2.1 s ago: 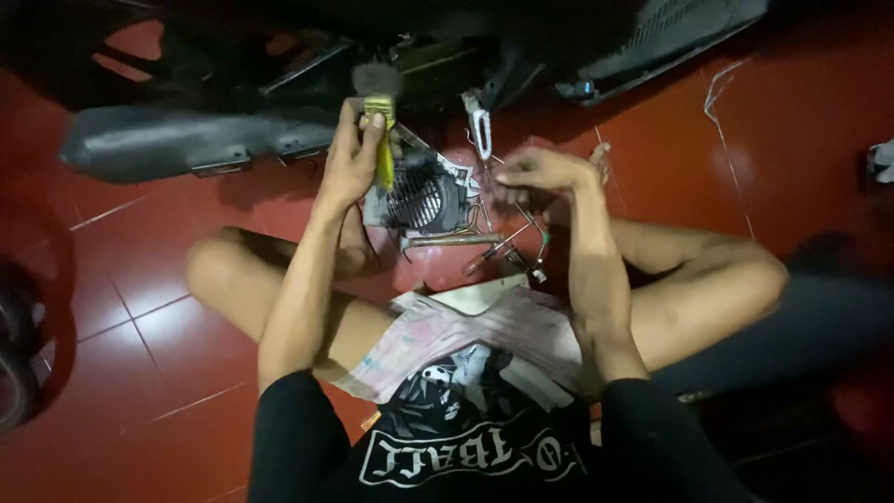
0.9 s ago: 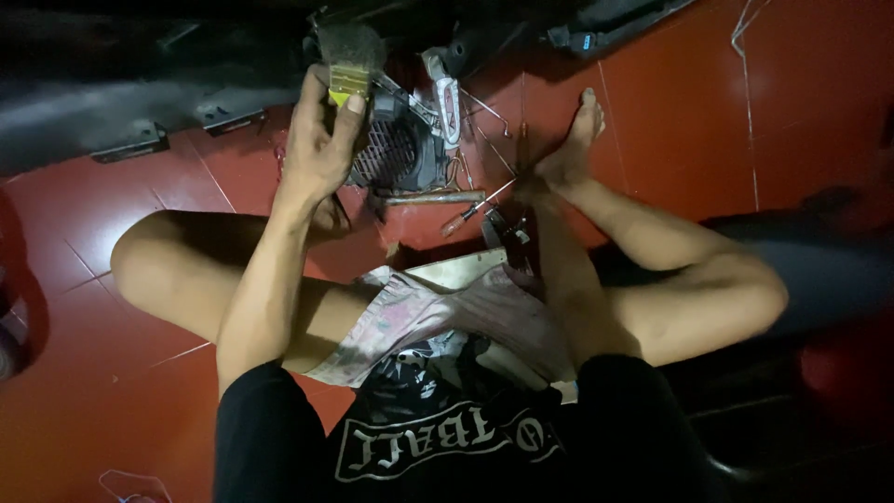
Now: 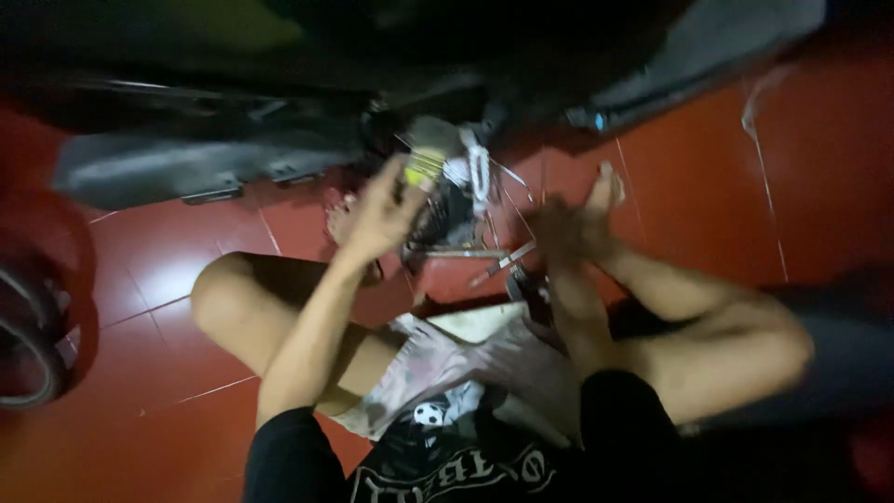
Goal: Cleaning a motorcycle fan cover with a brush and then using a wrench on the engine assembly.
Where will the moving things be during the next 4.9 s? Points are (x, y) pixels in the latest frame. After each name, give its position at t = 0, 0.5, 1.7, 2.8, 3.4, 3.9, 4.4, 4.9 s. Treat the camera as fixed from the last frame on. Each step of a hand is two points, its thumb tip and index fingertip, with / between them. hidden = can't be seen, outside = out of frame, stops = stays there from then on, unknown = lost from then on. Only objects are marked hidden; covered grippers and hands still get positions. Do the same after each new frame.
yellow-handled paintbrush: (422, 173) (427, 171) (442, 218) (438, 238) (429, 209) (404, 200) (410, 177) (427, 144)
orange-handled screwdriver: (545, 207) (601, 184) (562, 181) (556, 182) (581, 207) (515, 213) (503, 236) (503, 236)
left hand: (428, 181)/(429, 164) (429, 180)/(440, 169) (463, 227)/(458, 211) (463, 227)/(461, 206) (431, 207)/(441, 207) (393, 191)/(417, 189) (406, 172)/(406, 162) (386, 178)/(378, 176)
right hand: (529, 207)/(539, 210) (570, 172)/(570, 191) (474, 174)/(481, 216) (497, 176)/(499, 165) (581, 180)/(606, 186) (508, 219)/(516, 219) (412, 207)/(406, 193) (435, 171)/(433, 166)

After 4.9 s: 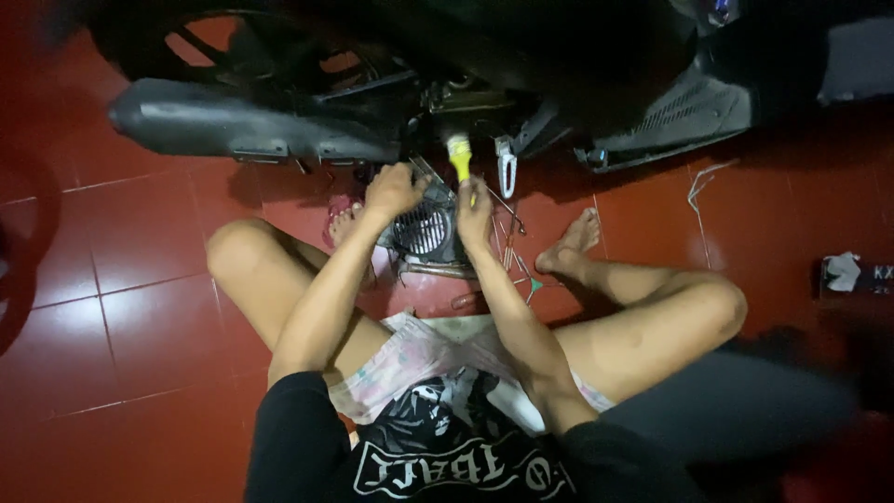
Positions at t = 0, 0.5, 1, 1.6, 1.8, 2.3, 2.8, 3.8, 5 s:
yellow-handled paintbrush: (461, 159) (461, 152) (464, 151) (443, 160) (462, 155) (479, 154) (445, 157) (471, 161) (450, 152)
left hand: (424, 178)/(413, 179) (421, 173)/(411, 171) (422, 175)/(416, 168) (438, 161)/(431, 163) (425, 176)/(421, 173) (415, 169)/(404, 158) (422, 175)/(420, 156) (420, 167)/(410, 142) (414, 173)/(411, 134)
right hand: (464, 182)/(460, 180) (463, 172)/(466, 164) (467, 170)/(466, 161) (453, 180)/(445, 171) (467, 166)/(472, 152) (473, 166)/(481, 150) (440, 171)/(448, 152) (464, 177)/(476, 157) (444, 167)/(452, 149)

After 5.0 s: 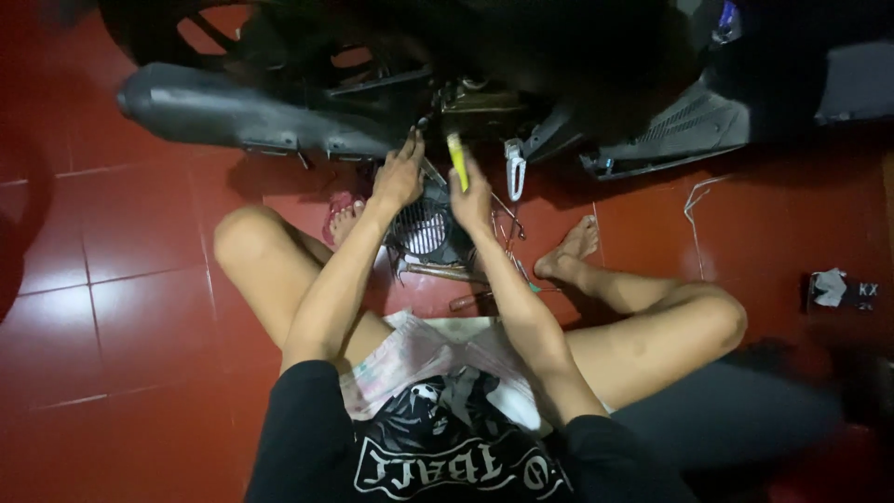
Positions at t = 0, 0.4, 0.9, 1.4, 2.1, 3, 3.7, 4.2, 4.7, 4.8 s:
yellow-handled paintbrush: (457, 154) (450, 151) (444, 138) (441, 138) (440, 121) (435, 136) (431, 125) (486, 141) (527, 130) (520, 130)
left hand: (420, 173)/(419, 134) (419, 176)/(420, 137) (417, 176)/(421, 137) (415, 179)/(422, 142) (418, 174)/(422, 141) (417, 178)/(423, 142) (418, 183)/(424, 155) (418, 176)/(421, 137) stops
right hand: (451, 168)/(460, 151) (445, 167)/(454, 148) (444, 160)/(450, 140) (441, 156)/(437, 151) (436, 128)/(427, 130) (426, 147)/(428, 152) (426, 135)/(426, 135) (469, 182)/(483, 125) (523, 116)/(527, 113) (514, 114)/(519, 108)

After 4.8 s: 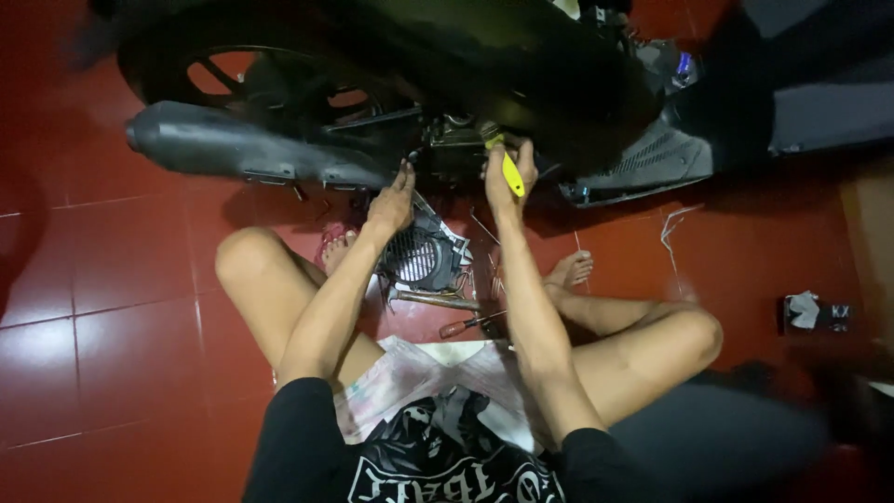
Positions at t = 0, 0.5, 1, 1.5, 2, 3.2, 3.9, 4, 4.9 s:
yellow-handled paintbrush: (503, 159) (491, 166) (509, 163) (470, 176) (491, 170) (487, 175) (481, 176) (471, 179) (494, 178)
right hand: (497, 145)/(501, 140) (486, 152)/(487, 151) (506, 150)/(506, 148) (471, 165)/(472, 157) (486, 159)/(501, 147) (485, 165)/(488, 158) (479, 162)/(485, 157) (472, 175)/(466, 173) (497, 161)/(493, 157)

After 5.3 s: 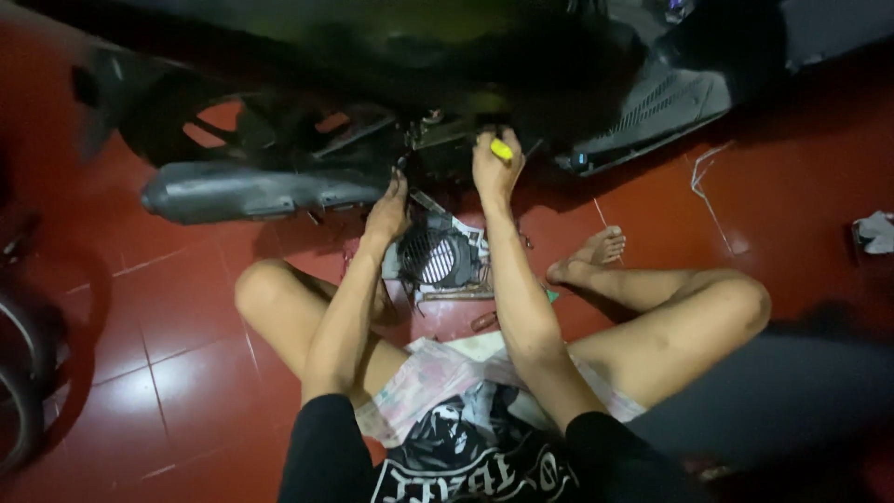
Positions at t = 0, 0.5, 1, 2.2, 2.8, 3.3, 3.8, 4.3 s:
yellow-handled paintbrush: (496, 142) (471, 128) (491, 127) (493, 133) (485, 136) (438, 148) (483, 141) (441, 155)
right hand: (488, 131)/(487, 134) (455, 137)/(458, 141) (481, 131)/(493, 130) (487, 126)/(485, 126) (474, 130)/(479, 129) (425, 140)/(426, 156) (478, 131)/(474, 139) (424, 142)/(423, 155)

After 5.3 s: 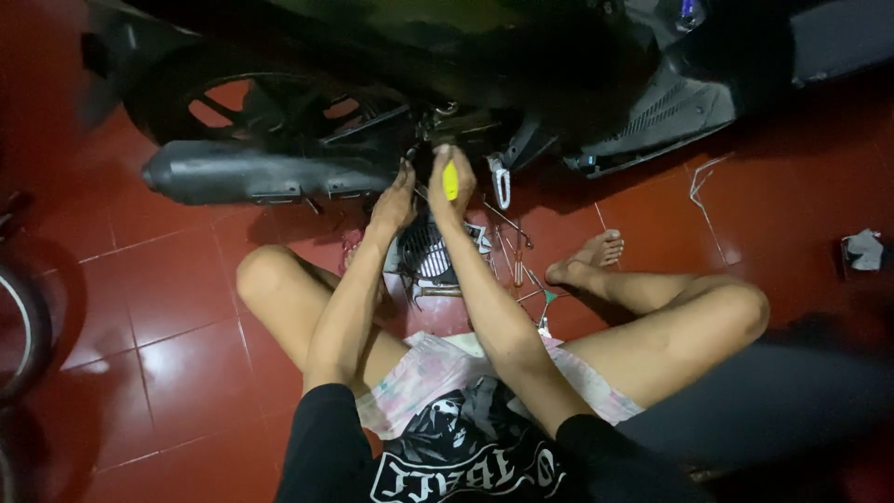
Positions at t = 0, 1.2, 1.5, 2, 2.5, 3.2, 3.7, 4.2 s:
yellow-handled paintbrush: (448, 166) (446, 175) (435, 173) (441, 174) (446, 173) (479, 236) (473, 210) (484, 230)
right hand: (445, 146)/(435, 152) (436, 157)/(438, 160) (436, 155)/(437, 161) (432, 156)/(437, 152) (439, 159)/(437, 157) (471, 228)/(473, 238) (482, 214)/(481, 223) (486, 233)/(491, 228)

